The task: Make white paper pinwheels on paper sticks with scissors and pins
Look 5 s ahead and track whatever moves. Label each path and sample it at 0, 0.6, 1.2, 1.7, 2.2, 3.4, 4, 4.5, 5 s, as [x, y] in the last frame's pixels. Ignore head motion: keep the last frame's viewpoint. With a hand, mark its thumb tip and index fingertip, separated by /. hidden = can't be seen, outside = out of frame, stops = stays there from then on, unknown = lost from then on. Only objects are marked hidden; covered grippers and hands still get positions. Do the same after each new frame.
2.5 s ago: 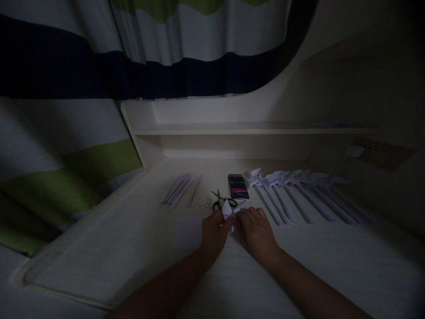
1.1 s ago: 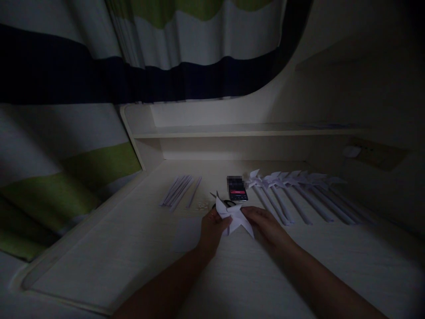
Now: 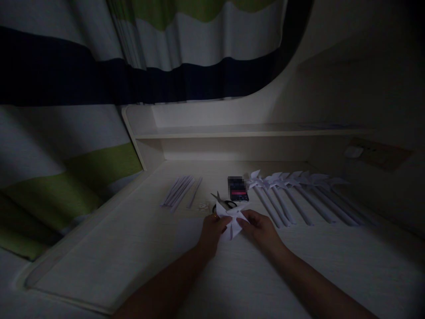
white paper pinwheel head: [233, 218] [233, 218] [239, 224] [238, 219] [234, 210] [235, 224] [234, 225] [233, 224] [226, 211]
left hand: [233, 218]/[230, 223] [226, 215]/[228, 219] [237, 231]/[239, 222] [236, 222]/[237, 217] [235, 221]/[235, 212] [231, 214]/[231, 212] [231, 215]/[231, 213] [230, 214]/[230, 211] [219, 206]/[215, 201]
right hand: [238, 220]/[237, 219] [241, 220]/[240, 212] [245, 218]/[243, 211] [246, 211]/[243, 209] [246, 219]/[242, 208] [246, 223]/[237, 219] [245, 223]/[236, 220] [245, 222]/[236, 214] [236, 224]/[238, 215]

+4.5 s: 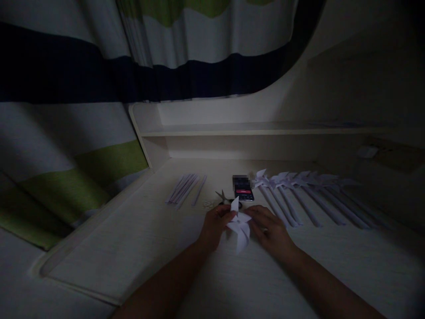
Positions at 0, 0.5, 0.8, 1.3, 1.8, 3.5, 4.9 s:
white paper pinwheel head: [239, 222] [232, 209] [236, 209] [236, 213] [236, 214] [236, 216] [243, 213]
left hand: [236, 212]/[235, 209] [225, 204]/[220, 199] [234, 211]/[227, 202] [241, 219]/[237, 207] [240, 219]/[238, 210] [229, 210]/[231, 207] [198, 197]/[195, 192]
right hand: [251, 221]/[242, 212] [242, 223]/[243, 214] [250, 219]/[248, 209] [252, 218]/[245, 208] [251, 219]/[244, 211] [245, 226]/[240, 225] [251, 217]/[250, 218]

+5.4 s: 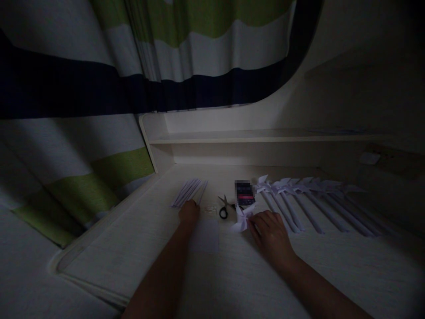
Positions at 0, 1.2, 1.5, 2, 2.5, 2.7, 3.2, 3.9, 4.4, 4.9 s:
white paper pinwheel head: [243, 218] [244, 218] [246, 216] [245, 217] [244, 218] [244, 218] [245, 219] [252, 216] [253, 214] [256, 216]
rolled white paper stick: [195, 191] [198, 184] [207, 184] [209, 186] [210, 184] [214, 191] [215, 226] [222, 247] stops
left hand: [197, 206]/[196, 207] [196, 199]/[197, 202] [208, 197]/[212, 199] [212, 203]/[217, 194] [211, 196]/[217, 200] [216, 201]/[220, 199] [216, 199]/[223, 203] [237, 213]/[239, 214] [240, 217]/[240, 219] [241, 219]/[240, 218]

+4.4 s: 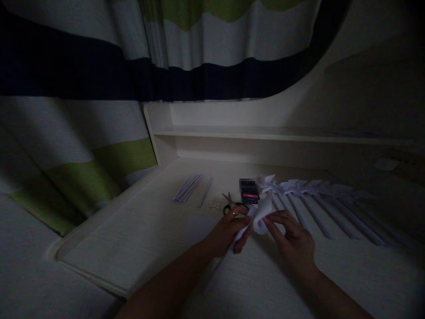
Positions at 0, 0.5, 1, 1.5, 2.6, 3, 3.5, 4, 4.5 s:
white paper pinwheel head: [263, 214] [266, 217] [268, 219] [262, 220] [269, 220] [270, 217] [237, 196] [219, 188] [238, 177]
rolled white paper stick: [230, 248] [228, 248] [228, 247] [225, 243] [230, 238] [234, 235] [226, 245] [233, 244] [246, 227]
left hand: [250, 217]/[249, 219] [251, 220]/[249, 219] [251, 221]/[250, 220] [252, 222]/[249, 223] [251, 221]/[248, 225] [252, 223]/[250, 228] [232, 204]/[233, 215] [224, 200]/[226, 204] [244, 215]/[243, 218]
right hand: [265, 223]/[264, 222] [268, 225]/[267, 225] [267, 226]/[267, 226] [269, 229]/[267, 230] [267, 230]/[267, 231] [264, 226]/[262, 228] [277, 219]/[269, 225] [227, 252]/[230, 256] [238, 230]/[240, 230]

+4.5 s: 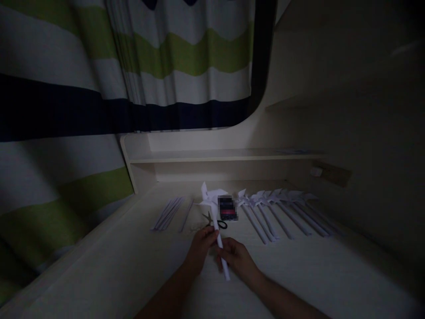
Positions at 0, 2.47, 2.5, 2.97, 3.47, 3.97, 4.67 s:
white paper pinwheel head: [211, 198] [303, 191] [303, 191] [304, 191] stops
rolled white paper stick: [220, 243] [324, 212] [324, 212] [325, 213] [328, 218] stops
white square paper sheet: [182, 256] [182, 256] [182, 256] [182, 256] [182, 256] [182, 256] [193, 263]
left hand: [220, 232]/[220, 236] [217, 230]/[216, 228] [217, 230]/[216, 228] [216, 231]/[216, 228] [206, 227]/[206, 225] [188, 227]/[190, 224] [194, 262]/[193, 244]
right hand: [216, 248]/[219, 248] [334, 224]/[333, 229] [334, 225]/[333, 230] [332, 224]/[335, 230] [304, 217]/[301, 215] [245, 231]/[242, 231] [238, 248]/[235, 250]

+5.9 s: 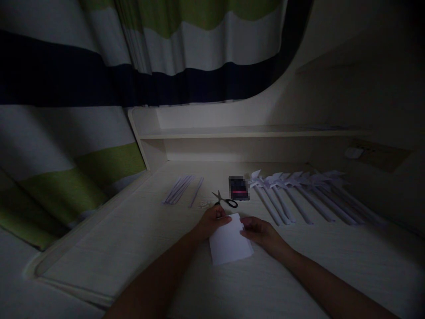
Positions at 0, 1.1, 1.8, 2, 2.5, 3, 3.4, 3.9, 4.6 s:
white square paper sheet: [230, 238] [237, 232] [247, 219] [249, 219] [242, 225] [236, 222] [234, 222] [187, 190] [177, 190]
stack of white paper squares: [231, 242] [239, 253] [207, 234] [197, 233] [202, 236] stops
left hand: [230, 220]/[224, 218] [224, 213]/[228, 218] [199, 221]/[203, 218] [193, 218]/[197, 216] [211, 203]/[211, 209] [225, 214]/[222, 216] [230, 222]/[230, 220] [192, 192]/[191, 192] [188, 193]/[187, 193]
right hand: [242, 233]/[241, 224] [246, 225]/[253, 230] [256, 216]/[261, 220] [257, 215]/[261, 220] [252, 217]/[255, 222] [249, 218]/[250, 224] [252, 214]/[254, 225] [239, 217]/[236, 219] [218, 209]/[224, 206]

